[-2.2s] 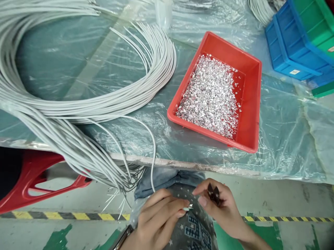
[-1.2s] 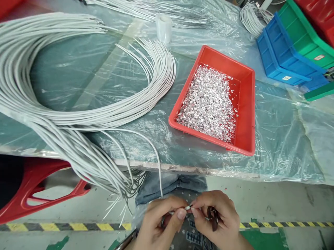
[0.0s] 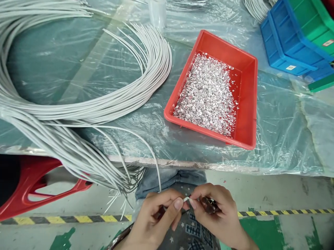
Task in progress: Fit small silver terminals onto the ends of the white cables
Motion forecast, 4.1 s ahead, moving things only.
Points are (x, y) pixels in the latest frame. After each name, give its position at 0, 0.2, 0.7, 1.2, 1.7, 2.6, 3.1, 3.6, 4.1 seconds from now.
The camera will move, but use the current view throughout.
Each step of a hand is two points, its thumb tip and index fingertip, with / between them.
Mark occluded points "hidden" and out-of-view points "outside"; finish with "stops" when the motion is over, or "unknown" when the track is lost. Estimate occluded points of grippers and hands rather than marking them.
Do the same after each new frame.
small dark metal snips: (210, 204) (209, 204) (209, 208) (217, 215) (312, 145) (249, 91) (250, 89) (248, 94) (310, 73)
white cable: (151, 148) (151, 147) (150, 147) (150, 144) (124, 159) (103, 139) hidden hidden hidden
left hand: (180, 198)/(187, 213) (179, 197)/(184, 213) (180, 197)/(184, 210) (182, 196)/(189, 197) (178, 194)/(187, 209) unknown
right hand: (196, 201)/(192, 205) (195, 198)/(191, 203) (194, 197)/(190, 204) (197, 210)/(196, 221) (272, 134)/(273, 138) (237, 87)/(243, 100) (245, 82)/(234, 97) (243, 84)/(235, 99) (310, 51)/(274, 83)

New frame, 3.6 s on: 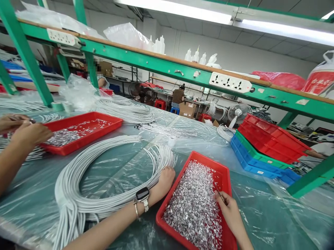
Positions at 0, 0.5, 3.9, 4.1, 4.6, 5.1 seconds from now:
small dark metal snips: (222, 199) (235, 196) (255, 205) (255, 208) (246, 207) (243, 199)
white cable: (170, 165) (200, 179) hidden (224, 198) (221, 199) (220, 194)
left hand: (178, 176)/(176, 171) (209, 175)/(207, 198) unknown
right hand: (215, 191)/(216, 202) (225, 187)/(224, 198) (229, 197)/(229, 190) (231, 197)/(229, 195) (231, 202)/(227, 202) (226, 195)/(226, 203)

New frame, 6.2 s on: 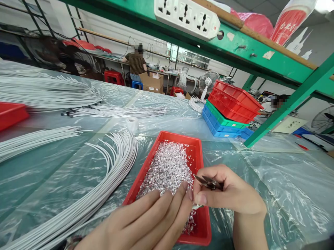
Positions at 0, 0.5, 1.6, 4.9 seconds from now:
small dark metal snips: (210, 183) (209, 176) (218, 205) (164, 200)
white cable: (195, 206) (181, 195) (181, 189) hidden
left hand: (172, 214)/(193, 199) (176, 203)/(190, 188) (179, 191)/(184, 222) (124, 188)/(124, 187)
right hand: (193, 203)/(201, 207) (187, 188)/(187, 190) (194, 191)/(190, 198) (174, 200)/(161, 194)

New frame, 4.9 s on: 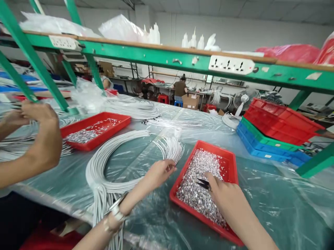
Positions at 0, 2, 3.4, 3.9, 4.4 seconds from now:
small dark metal snips: (205, 184) (227, 145) (220, 156) (219, 159) (218, 156)
white cable: (174, 162) (192, 132) (211, 153) (212, 159) (214, 155)
left hand: (178, 170)/(177, 171) (197, 134)/(200, 142) unknown
right hand: (212, 187)/(203, 179) (224, 142)/(218, 147) (212, 154)/(209, 153) (217, 156)/(208, 161) (219, 153)/(210, 158)

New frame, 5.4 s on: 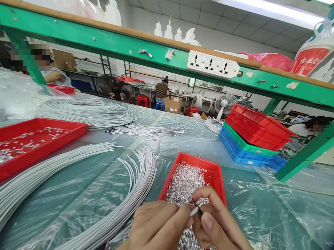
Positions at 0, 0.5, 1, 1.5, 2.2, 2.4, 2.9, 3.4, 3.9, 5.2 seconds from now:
small dark metal snips: (201, 212) (216, 226) (233, 241) (231, 214) (217, 201) (215, 198) (230, 219) (232, 220) (233, 225) (232, 221)
white cable: (194, 212) (194, 212) (198, 215) (201, 220) (203, 226) (202, 220) (194, 202) (196, 205) (197, 210) (192, 197)
left hand: (184, 212)/(190, 209) (183, 212)/(192, 220) (190, 215)/(194, 228) (194, 213)/(200, 222) (192, 219)/(203, 227) (190, 214)/(201, 217) (193, 202)/(190, 219) (202, 204)/(188, 225) (201, 205)/(187, 227) (188, 197)/(193, 202)

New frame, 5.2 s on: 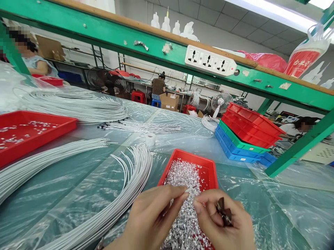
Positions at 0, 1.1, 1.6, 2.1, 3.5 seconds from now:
small dark metal snips: (224, 212) (231, 171) (224, 170) (218, 170) (239, 199)
right hand: (197, 203)/(194, 208) (214, 166)/(218, 171) unknown

